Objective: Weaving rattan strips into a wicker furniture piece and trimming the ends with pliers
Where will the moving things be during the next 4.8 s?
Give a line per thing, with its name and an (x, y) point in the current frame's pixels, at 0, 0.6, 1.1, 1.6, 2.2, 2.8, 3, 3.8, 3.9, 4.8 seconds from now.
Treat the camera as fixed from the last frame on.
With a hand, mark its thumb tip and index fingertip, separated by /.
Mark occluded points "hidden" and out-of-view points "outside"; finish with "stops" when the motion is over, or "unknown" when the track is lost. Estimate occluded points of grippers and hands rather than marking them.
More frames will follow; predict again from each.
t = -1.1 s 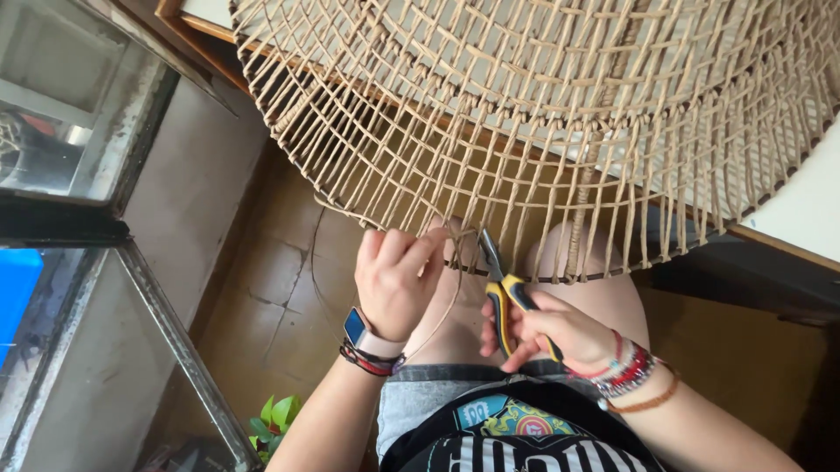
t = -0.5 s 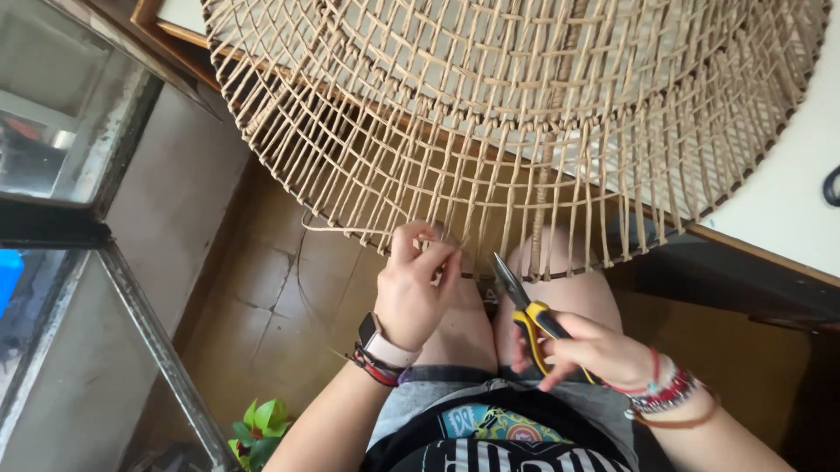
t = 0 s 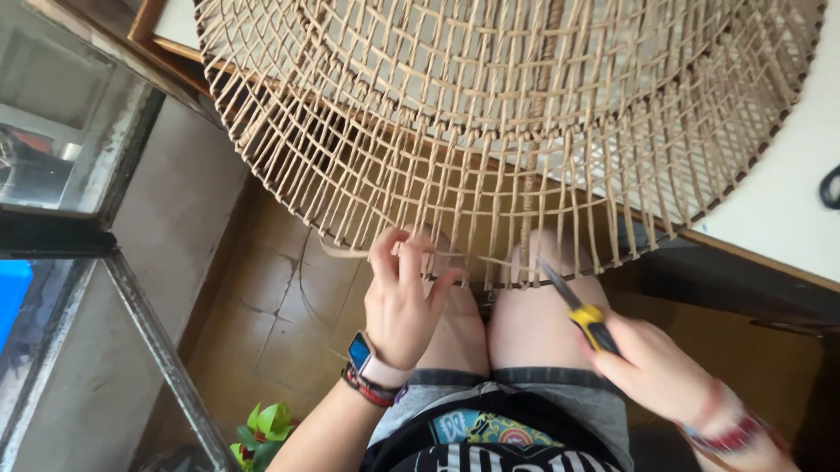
yellow and black pliers: (585, 316) (542, 295) (535, 285) (658, 292) (550, 323) (465, 309) (455, 291) (500, 307) (490, 297) (524, 294)
long loose rattan strip: (440, 254) (424, 246) (434, 246) (481, 245) (409, 235) (354, 211) (356, 210) (379, 222) (381, 223) (422, 232)
large round woven wicker piece: (512, 85) (512, 85) (512, 85) (512, 85) (498, 70) (504, 82) (511, 77) stops
left hand: (456, 267)/(429, 247) (488, 257)/(472, 264) (489, 255)/(471, 262) (501, 296)/(484, 282) (411, 275)/(382, 264) (395, 241)/(389, 237) (399, 240)/(396, 243) (432, 250)/(427, 252) (434, 248)/(428, 254) (477, 255)/(468, 261)
right hand: (591, 349)/(591, 351) (571, 338)/(530, 322) (558, 323)/(525, 318) (663, 329)/(639, 318) (564, 360)/(547, 353) (478, 343)/(451, 338) (468, 322)/(442, 317) (512, 337)/(484, 329) (509, 326)/(477, 323) (541, 322)/(509, 322)

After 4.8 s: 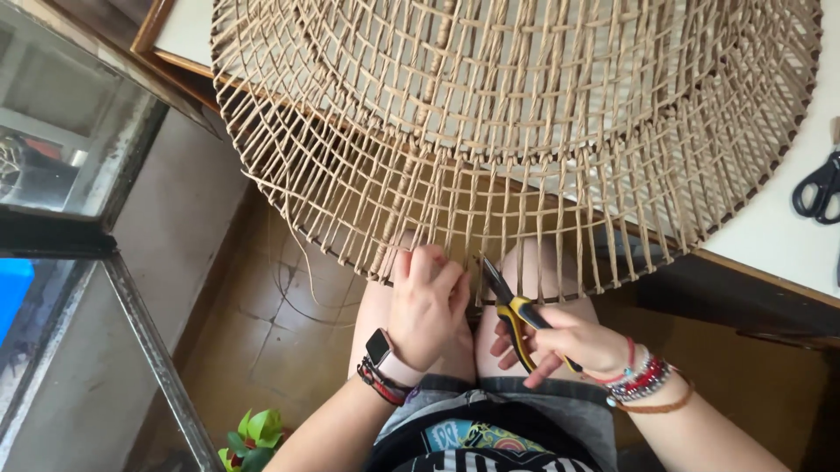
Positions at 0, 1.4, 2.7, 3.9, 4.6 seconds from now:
yellow and black pliers: (512, 311) (688, 326) (385, 298) stops
long loose rattan strip: (413, 249) (520, 261) (490, 260) (476, 256) (513, 254)
large round woven wicker piece: (509, 100) (509, 100) (498, 87) stops
left hand: (466, 273)/(458, 278) (518, 292)/(474, 283) (434, 295)/(419, 292) stops
right hand: (528, 339)/(497, 338) (690, 364)/(667, 330) (574, 296)/(595, 281) (542, 264)/(555, 273) (660, 283)/(673, 286)

